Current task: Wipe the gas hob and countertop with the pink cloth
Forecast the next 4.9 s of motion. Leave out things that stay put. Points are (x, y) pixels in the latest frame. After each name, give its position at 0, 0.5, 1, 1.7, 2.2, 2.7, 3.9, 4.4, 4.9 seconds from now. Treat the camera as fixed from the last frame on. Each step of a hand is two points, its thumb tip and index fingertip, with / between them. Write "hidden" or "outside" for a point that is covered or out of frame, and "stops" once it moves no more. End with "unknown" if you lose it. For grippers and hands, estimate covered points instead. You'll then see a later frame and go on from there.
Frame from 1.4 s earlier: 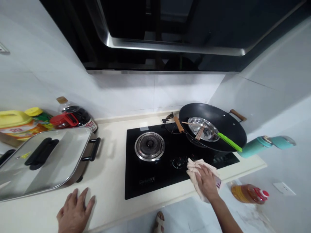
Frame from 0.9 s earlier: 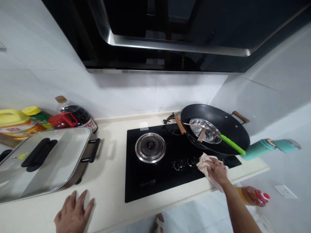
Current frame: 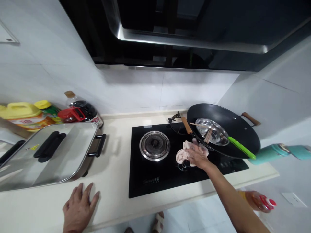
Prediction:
pink cloth: (191, 154) (189, 152) (169, 160) (197, 178) (237, 168) (175, 187) hidden hidden hidden
left hand: (94, 193)/(90, 185) (94, 194)/(90, 185) (94, 192)/(91, 185) (95, 190)/(91, 183) (96, 191)/(91, 181) (93, 191)/(91, 181) (98, 192)/(93, 184) (100, 194)/(96, 185) (100, 195)/(96, 185)
right hand: (190, 159)/(185, 153) (188, 158)/(184, 150) (161, 172)/(164, 158) (199, 191)/(197, 182) (227, 168)/(234, 163) (169, 200)/(174, 192) unknown

